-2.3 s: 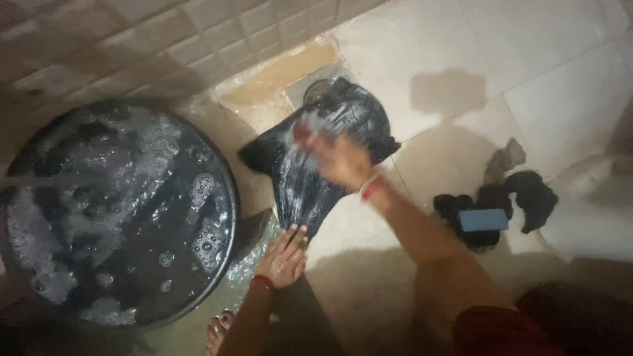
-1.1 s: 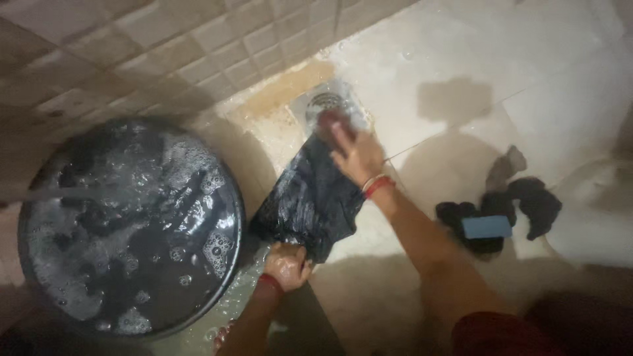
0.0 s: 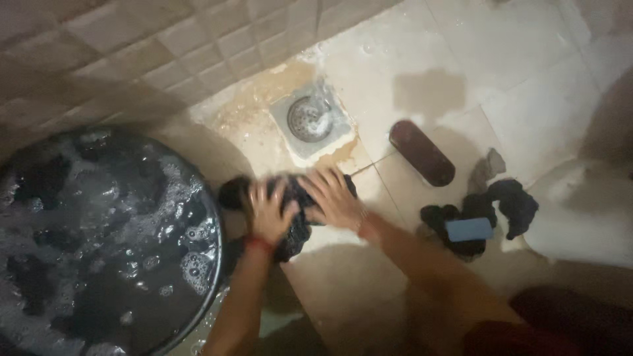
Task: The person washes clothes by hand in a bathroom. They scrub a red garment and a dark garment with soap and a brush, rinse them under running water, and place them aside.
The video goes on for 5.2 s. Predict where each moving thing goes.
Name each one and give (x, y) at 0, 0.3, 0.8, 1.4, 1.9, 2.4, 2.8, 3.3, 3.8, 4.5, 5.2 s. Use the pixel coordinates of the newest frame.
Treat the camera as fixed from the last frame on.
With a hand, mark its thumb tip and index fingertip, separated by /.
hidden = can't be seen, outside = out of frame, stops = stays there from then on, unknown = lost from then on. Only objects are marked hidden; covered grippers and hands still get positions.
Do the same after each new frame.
black wet garment: (293, 208) (305, 222) (297, 185) (314, 219) (314, 221) (310, 196) (312, 190) (319, 189) (342, 189) (334, 201) (317, 222)
maroon scrub brush with white bristles: (421, 153) (421, 153) (421, 153) (420, 153) (419, 157) (417, 156) (267, 244) (275, 224) (377, 148) (287, 220) (453, 140)
left hand: (299, 204)/(286, 180) (316, 244)/(307, 243) (283, 198)/(279, 184) (136, 242)/(139, 233) (293, 187)/(289, 174) (303, 237)/(293, 225) (273, 275)/(273, 255) (275, 278)/(276, 257) (309, 211)/(298, 205) (290, 263)/(280, 263) (316, 187)/(305, 161)
right hand: (305, 211)/(303, 179) (312, 243)/(312, 229) (312, 195)/(308, 182) (395, 176)/(395, 153) (332, 208)/(329, 192) (399, 169)/(403, 140) (276, 234)/(289, 226) (304, 217)/(304, 192) (355, 164)/(372, 135) (319, 185)/(294, 189) (324, 179)/(326, 153)

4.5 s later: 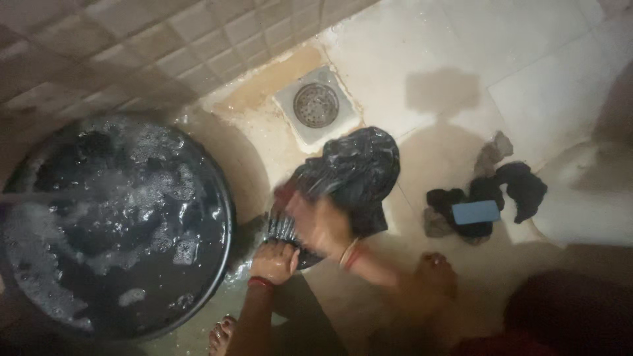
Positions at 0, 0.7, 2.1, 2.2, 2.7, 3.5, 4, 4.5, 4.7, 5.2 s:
black wet garment: (338, 188) (323, 209) (300, 225) (302, 229) (299, 179) (299, 173) (300, 179) (318, 210) (321, 218) (311, 239)
maroon scrub brush with white bristles: (295, 206) (454, 128) stops
left hand: (297, 250)/(288, 251) (321, 174)/(308, 149) (322, 213)/(321, 220) (317, 212)/(320, 221) (114, 256)/(88, 264) (283, 228)/(282, 217) (274, 221)/(273, 214) (242, 222)/(237, 216) (235, 223)/(237, 214) (297, 242)/(314, 226)
right hand: (326, 170)/(300, 175) (328, 166)/(330, 140) (318, 215)/(312, 215) (319, 211)/(315, 208) (322, 211)/(322, 190) (331, 219)/(330, 197) (331, 208)/(335, 199) (339, 185)/(341, 188) (352, 178)/(357, 183) (329, 205)/(330, 184)

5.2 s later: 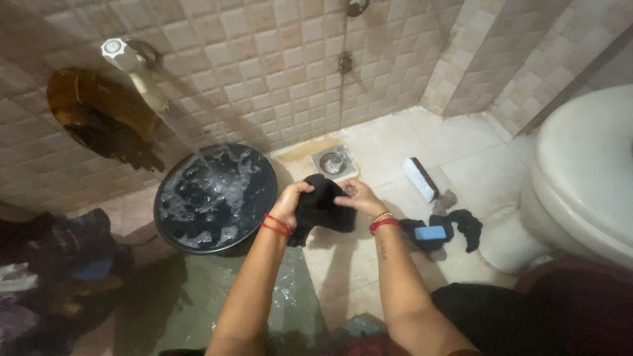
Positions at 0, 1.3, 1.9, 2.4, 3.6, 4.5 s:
black wet garment: (320, 208) (335, 224) (294, 211) (333, 182) (294, 218) (326, 209)
left hand: (312, 188)/(322, 187) (344, 243)/(349, 234) (253, 212)/(241, 216) (308, 205)/(298, 201) (279, 174)/(288, 176) (315, 223)/(315, 221)
right hand: (336, 200)/(339, 190) (323, 206)/(317, 203) (322, 185)/(315, 181) (332, 165)/(320, 148) (310, 205)/(316, 201) (335, 188)/(330, 158)

